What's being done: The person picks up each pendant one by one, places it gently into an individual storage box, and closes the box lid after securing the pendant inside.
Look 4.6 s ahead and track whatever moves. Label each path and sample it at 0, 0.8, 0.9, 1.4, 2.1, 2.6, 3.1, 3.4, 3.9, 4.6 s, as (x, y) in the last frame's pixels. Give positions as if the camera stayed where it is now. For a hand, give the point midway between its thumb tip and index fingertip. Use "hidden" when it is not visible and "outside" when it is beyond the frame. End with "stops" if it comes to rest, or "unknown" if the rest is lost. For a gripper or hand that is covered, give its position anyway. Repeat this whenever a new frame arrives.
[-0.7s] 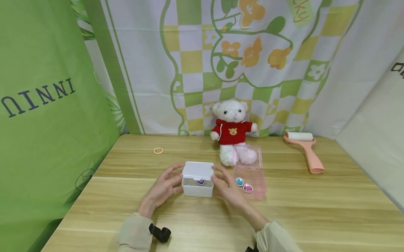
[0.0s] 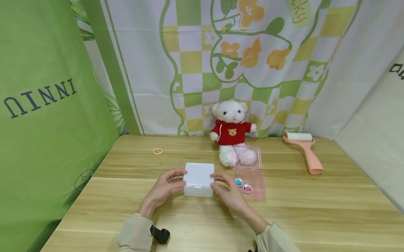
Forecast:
white plastic storage box: (199, 180) (206, 178) (213, 177) (210, 173) (190, 173) (193, 175) stops
left hand: (189, 177) (208, 164) (217, 164) (237, 174) (224, 170) (241, 175) (241, 179) (241, 180) (241, 180) (239, 175)
right hand: (213, 179) (230, 174) (238, 171) (253, 169) (258, 167) (267, 160) (262, 160) (262, 159) (267, 165) (266, 180)

